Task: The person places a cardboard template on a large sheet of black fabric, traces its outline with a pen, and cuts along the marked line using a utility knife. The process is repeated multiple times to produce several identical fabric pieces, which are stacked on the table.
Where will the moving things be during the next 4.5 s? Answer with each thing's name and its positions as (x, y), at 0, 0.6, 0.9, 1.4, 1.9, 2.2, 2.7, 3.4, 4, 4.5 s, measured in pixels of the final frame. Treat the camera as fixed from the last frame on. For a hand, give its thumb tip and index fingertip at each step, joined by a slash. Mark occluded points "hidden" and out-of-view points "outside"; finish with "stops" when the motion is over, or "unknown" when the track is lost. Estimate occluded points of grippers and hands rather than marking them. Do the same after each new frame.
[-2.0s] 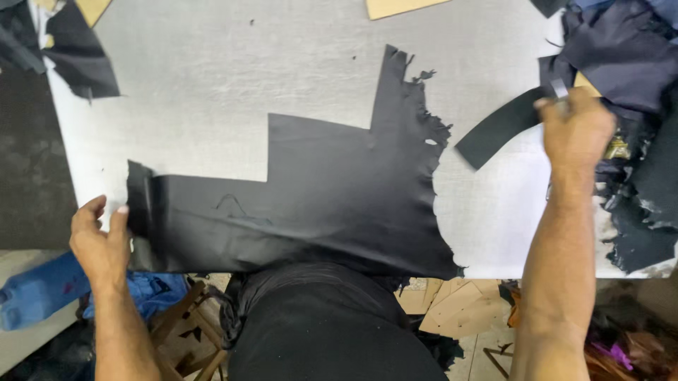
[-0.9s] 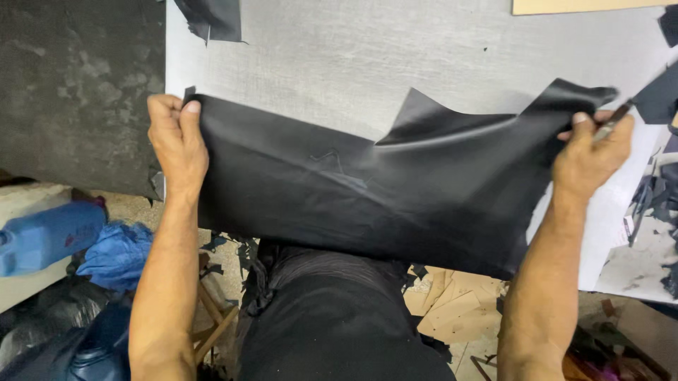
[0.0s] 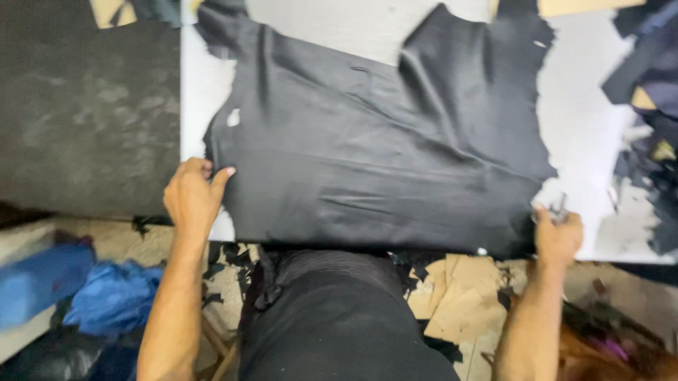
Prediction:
large black leather sheet: (381, 153) (344, 177) (338, 163) (349, 156) (324, 159) (310, 167) (347, 149) (329, 130) (361, 132) (361, 132)
large cardboard template: (577, 5) (577, 5) (577, 5) (577, 5) (577, 5) (577, 5) (577, 5) (577, 5) outside outside
metal utility knife: (558, 207) (483, 272) (493, 257) (555, 189) stops
left hand: (231, 169)/(208, 167) (174, 213)/(156, 216) (195, 226)/(162, 225) (421, 247)/(435, 218) (150, 103)/(122, 95) (158, 119)/(148, 120) outside (459, 141)/(469, 90) (478, 99)/(483, 52) (474, 100)/(475, 61)
right hand: (539, 207)/(564, 212) (479, 269)/(487, 277) (488, 256)/(494, 260) (478, 152)/(494, 129) (397, 86)/(402, 67) (416, 135)/(430, 129) (535, 291)/(543, 291) (517, 95)/(547, 68) (508, 32)/outside (550, 22)/outside

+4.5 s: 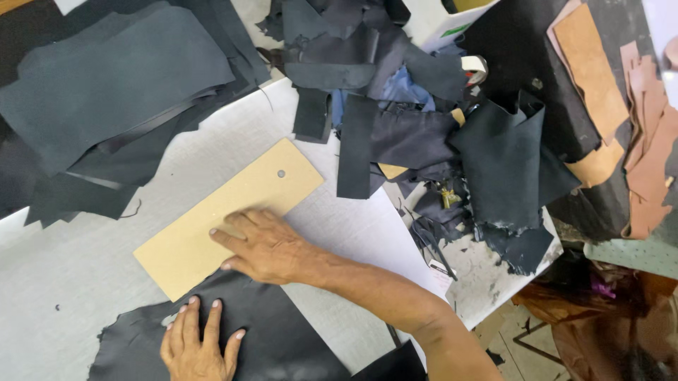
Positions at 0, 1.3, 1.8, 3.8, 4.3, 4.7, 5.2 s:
large cardboard template: (229, 218) (180, 231) stops
bunch of cut leather panels: (117, 85) outside outside outside (45, 71) (54, 75) (47, 77)
left hand: (243, 326)/(215, 301) outside outside outside (146, 97)/(78, 53) (157, 110)/(96, 53) (135, 103)/(86, 54)
right hand: (227, 266)/(220, 224) (228, 59)/(224, 47) (99, 90)/(69, 53) (203, 62)/(217, 34) (209, 81)/(218, 56) (209, 80)/(216, 64) (212, 85)/(217, 65)

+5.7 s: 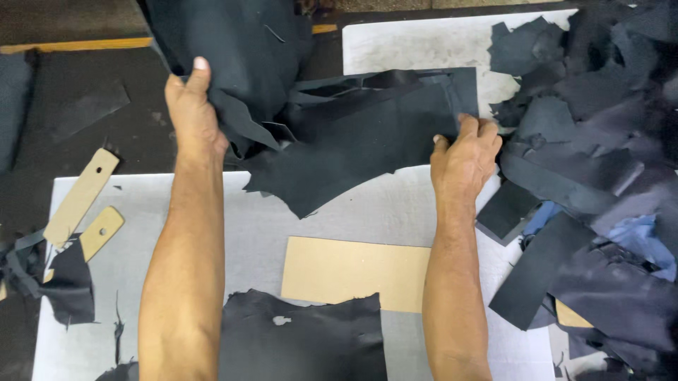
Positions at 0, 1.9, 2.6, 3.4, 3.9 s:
large cardboard template: (366, 274) outside outside (276, 366) outside
bunch of cut leather panels: (233, 58) (359, 132) hidden hidden hidden
left hand: (203, 62)/(202, 50) (254, 359)/(227, 323) outside outside/(211, 360) outside
right hand: (438, 142)/(459, 120) (516, 338)/(531, 316) outside outside outside

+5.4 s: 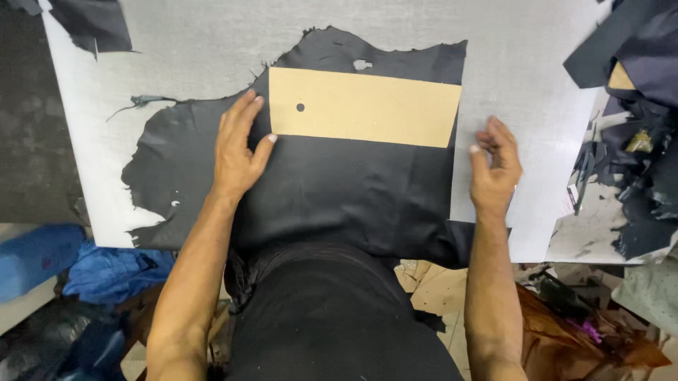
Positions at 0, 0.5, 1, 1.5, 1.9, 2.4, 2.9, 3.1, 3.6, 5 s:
metal utility knife: hidden (494, 222) (493, 244) (477, 223) (466, 216) (444, 230) (407, 165) (302, 101) (226, 47) (134, 74)
left hand: (273, 139)/(263, 106) (221, 181)/(221, 168) (258, 227)/(262, 217) (329, 287)/(333, 268) (321, 295)/(329, 273) (310, 304)/(327, 262) (334, 217)/(323, 173) (351, 158)/(326, 110) (343, 152)/(334, 117) (322, 92)/(344, 98)
right hand: (476, 151)/(491, 130) (508, 203)/(517, 194) (513, 230)/(527, 209) (470, 204)/(483, 182) (468, 197)/(480, 176) (437, 205)/(445, 177) (427, 163)/(422, 136) (371, 115)/(360, 98) (312, 91)/(290, 67) (273, 139)/(277, 132)

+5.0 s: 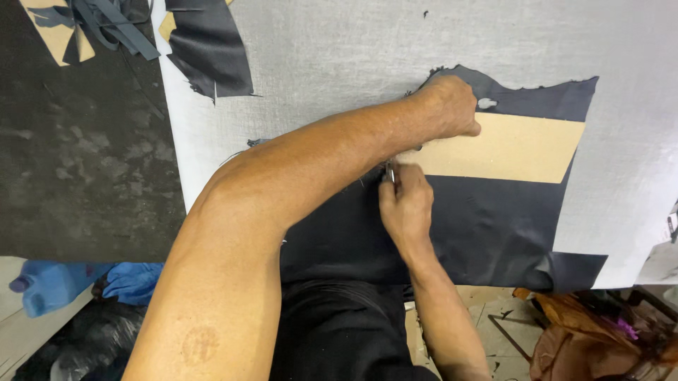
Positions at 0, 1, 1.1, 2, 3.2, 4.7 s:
large black leather sheet: (434, 206) (434, 206) (434, 206) (434, 206) (434, 206) (372, 228)
metal utility knife: (391, 174) (397, 182) (434, 184) (569, 164) (607, 160) (507, 181)
left hand: (434, 123)/(454, 130) (423, 140)/(463, 139) (418, 139)/(462, 139) (525, 179)/(563, 148) (452, 103)/(443, 94) (270, 209)/(261, 194)
right hand: (389, 177)/(393, 169) (420, 199)/(411, 179) (455, 200)/(446, 179) (561, 176)/(568, 164) (582, 166)/(596, 165) (500, 186)/(504, 179)

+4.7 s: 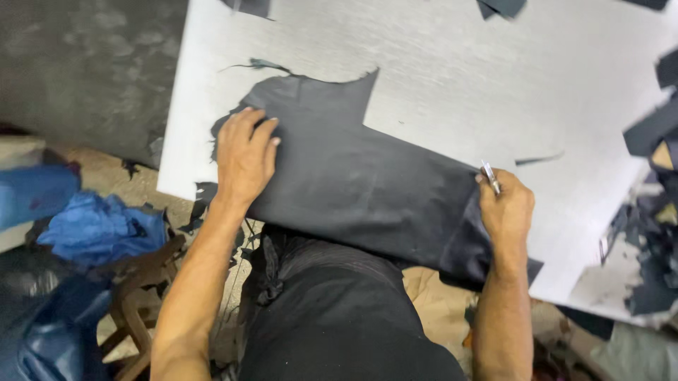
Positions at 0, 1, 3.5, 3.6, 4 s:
large black leather sheet: (360, 180) (428, 203) (423, 177) stops
large cardboard template: hidden hidden hidden (294, 84) (379, 189)
metal utility knife: (490, 178) (592, 313) (466, 254) (474, 252) (460, 234)
left hand: (272, 143)/(270, 123) (516, 327)/(551, 293) unknown
right hand: (484, 181)/(488, 177) (576, 306)/(596, 309) (466, 256)/(467, 246) (454, 244)/(460, 227) (434, 237)/(436, 229)

